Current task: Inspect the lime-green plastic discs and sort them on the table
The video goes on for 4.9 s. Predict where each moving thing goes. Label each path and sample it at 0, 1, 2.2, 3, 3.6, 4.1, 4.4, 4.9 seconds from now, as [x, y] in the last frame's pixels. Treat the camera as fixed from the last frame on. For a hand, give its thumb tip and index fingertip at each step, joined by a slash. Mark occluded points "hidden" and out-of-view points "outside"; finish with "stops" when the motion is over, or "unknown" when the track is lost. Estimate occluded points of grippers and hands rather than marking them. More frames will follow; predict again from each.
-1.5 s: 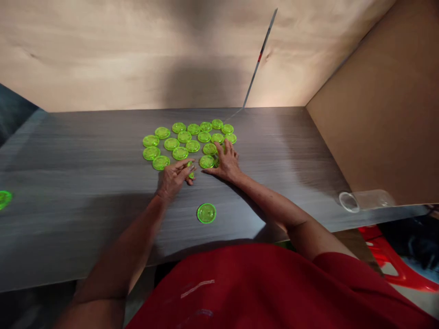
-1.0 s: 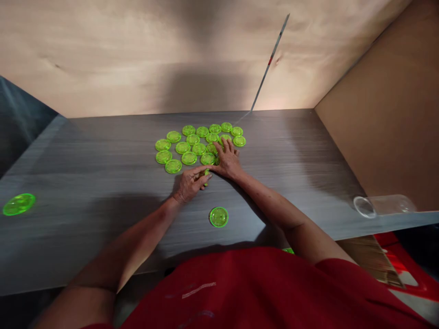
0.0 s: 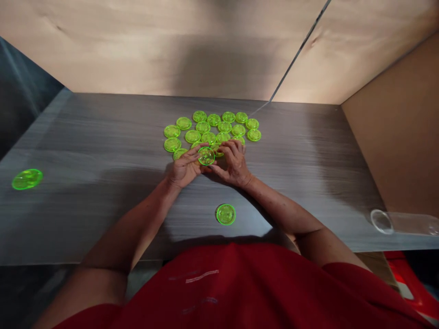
lime-green plastic disc: [206, 156] [209, 162] [208, 174] [203, 165] stops
lime-green plastic disc: [226, 214] [226, 214] [226, 214] [226, 214] [226, 214] [226, 214] [225, 213] [236, 185]
left hand: [202, 155]/[208, 144] [206, 163]/[211, 152] [204, 175]/[212, 165] [194, 166]/[210, 157] [201, 163]/[211, 157] [206, 159]/[211, 156] [205, 157]/[210, 154] [203, 166]/[208, 155]
right hand: [206, 165]/[212, 152] [203, 170]/[205, 156] outside [334, 111]/[334, 120] [282, 135]/[282, 140] [256, 173]/[253, 177] [222, 230]/[218, 201] [227, 195]/[229, 177]

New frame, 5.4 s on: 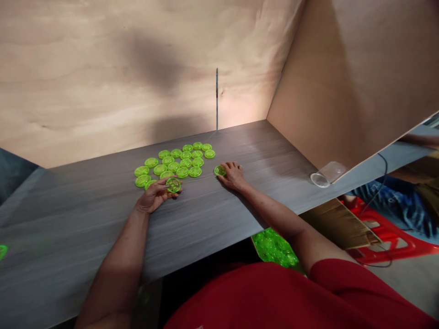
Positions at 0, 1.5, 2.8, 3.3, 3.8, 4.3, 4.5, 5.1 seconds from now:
lime-green plastic disc: [174, 186] [165, 181] [169, 187] [168, 186] [170, 188] [174, 190] stops
left hand: [170, 186]/[177, 178] [160, 180]/[166, 177] [165, 187]/[172, 175] [160, 192]/[174, 177] [166, 190]/[175, 178] [168, 193]/[175, 182] stops
right hand: [217, 175]/[219, 167] [267, 151]/[271, 153] [270, 155]/[272, 155] [271, 155]/[271, 155] [270, 154]/[272, 156] [235, 167]/[236, 164] [219, 177]/[223, 165] [218, 176]/[219, 166]

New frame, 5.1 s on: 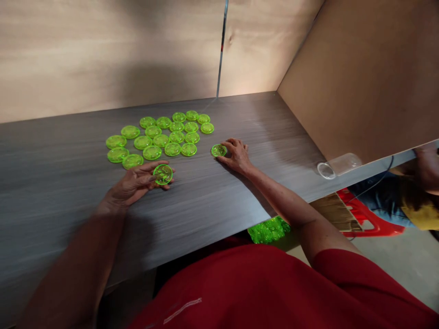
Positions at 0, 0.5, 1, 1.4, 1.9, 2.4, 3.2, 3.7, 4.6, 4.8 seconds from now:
lime-green plastic disc: [163, 175] [163, 175] [162, 174] [170, 183] [172, 181] [175, 179] [197, 172] [180, 170] stops
lime-green plastic disc: [219, 151] [232, 142] [231, 142] [229, 141] [56, 189] outside stops
lime-green plastic disc: hidden hidden hidden hidden [271, 186] [271, 186] [231, 169] [199, 166] [206, 170] [206, 168]
left hand: [154, 178]/[166, 163] [157, 176]/[167, 164] [157, 175]/[166, 163] [169, 187]/[180, 173] unknown
right hand: [215, 156]/[218, 145] [229, 146]/[232, 139] [238, 167]/[239, 155] [229, 145]/[228, 135] [63, 194]/[37, 193] [172, 193]/[160, 176] [229, 177]/[227, 162] [206, 171]/[196, 156] [217, 173]/[198, 158] [215, 170]/[197, 161]

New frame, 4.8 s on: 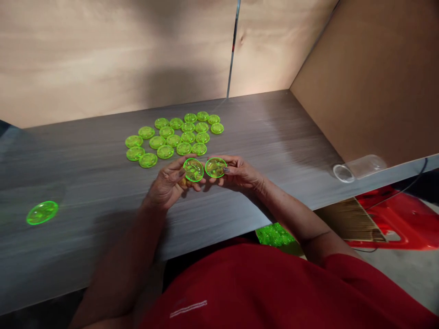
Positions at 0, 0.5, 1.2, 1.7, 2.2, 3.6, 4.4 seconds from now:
lime-green plastic disc: [193, 170] [195, 170] [192, 173] [198, 171] [200, 171] [206, 171] [207, 174]
left hand: [186, 171]/[196, 158] [189, 172]/[199, 158] [184, 176]/[195, 159] [191, 175]/[202, 159] [207, 180]/[204, 161] [214, 180]/[210, 163] [215, 182]/[211, 165]
right hand: [225, 170]/[207, 161] [222, 174]/[213, 163] [226, 179]/[211, 163] [220, 170]/[214, 156] [208, 185]/[206, 162] [205, 187]/[204, 166] [206, 187]/[205, 169]

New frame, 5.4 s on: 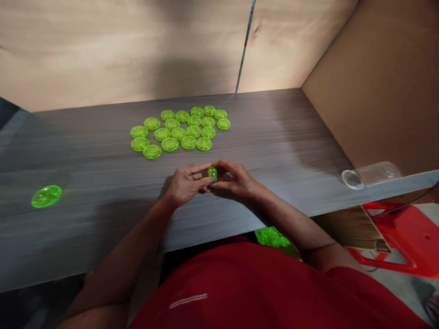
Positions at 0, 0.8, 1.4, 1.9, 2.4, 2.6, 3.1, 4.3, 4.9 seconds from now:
lime-green plastic disc: [214, 173] [207, 169] [215, 172] [216, 172] [213, 166] [211, 164] [212, 176] stops
left hand: [219, 182]/[216, 165] [209, 175]/[210, 162] [206, 180]/[216, 165] [208, 179]/[217, 168] [214, 173]/[212, 157] [213, 168]/[214, 162] [216, 177]/[218, 173] [216, 179]/[218, 171] [210, 178]/[214, 174]
right hand: [206, 186]/[211, 175] [210, 178]/[209, 171] [210, 174]/[220, 178] [211, 174]/[219, 178] [210, 169]/[218, 177] [215, 171]/[211, 174] [209, 185]/[215, 184] [212, 179]/[218, 177] [213, 181]/[210, 174]

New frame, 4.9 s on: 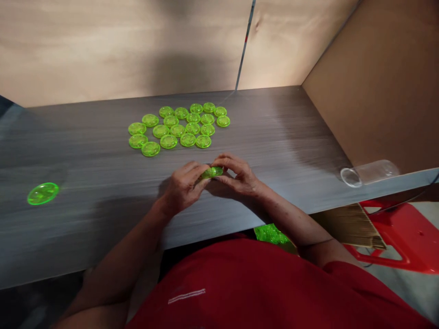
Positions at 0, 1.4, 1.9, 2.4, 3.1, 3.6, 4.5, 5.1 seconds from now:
lime-green plastic disc: [212, 172] [215, 174] [219, 184] [221, 184] [221, 184] [224, 181] [229, 175] [224, 162]
lime-green plastic disc: [212, 172] [215, 173] [219, 184] [221, 184] [221, 184] [224, 181] [229, 175] [224, 162]
lime-green plastic disc: [203, 142] [203, 142] [203, 142] [203, 142] [203, 142] [203, 142] [205, 141] [199, 161]
left hand: [209, 176]/[213, 172] [209, 176]/[213, 174] [223, 182]/[217, 177] [166, 147]/[171, 140] [172, 144]/[177, 145] [176, 151]/[181, 149] [207, 148]/[205, 143] [192, 157]/[205, 150]
right hand: [213, 179]/[210, 171] [214, 178]/[214, 177] [224, 155]/[228, 163] [196, 162]/[194, 141] [216, 162]/[217, 139] [213, 172]/[214, 154] [226, 180]/[224, 173] [218, 170]/[216, 154]

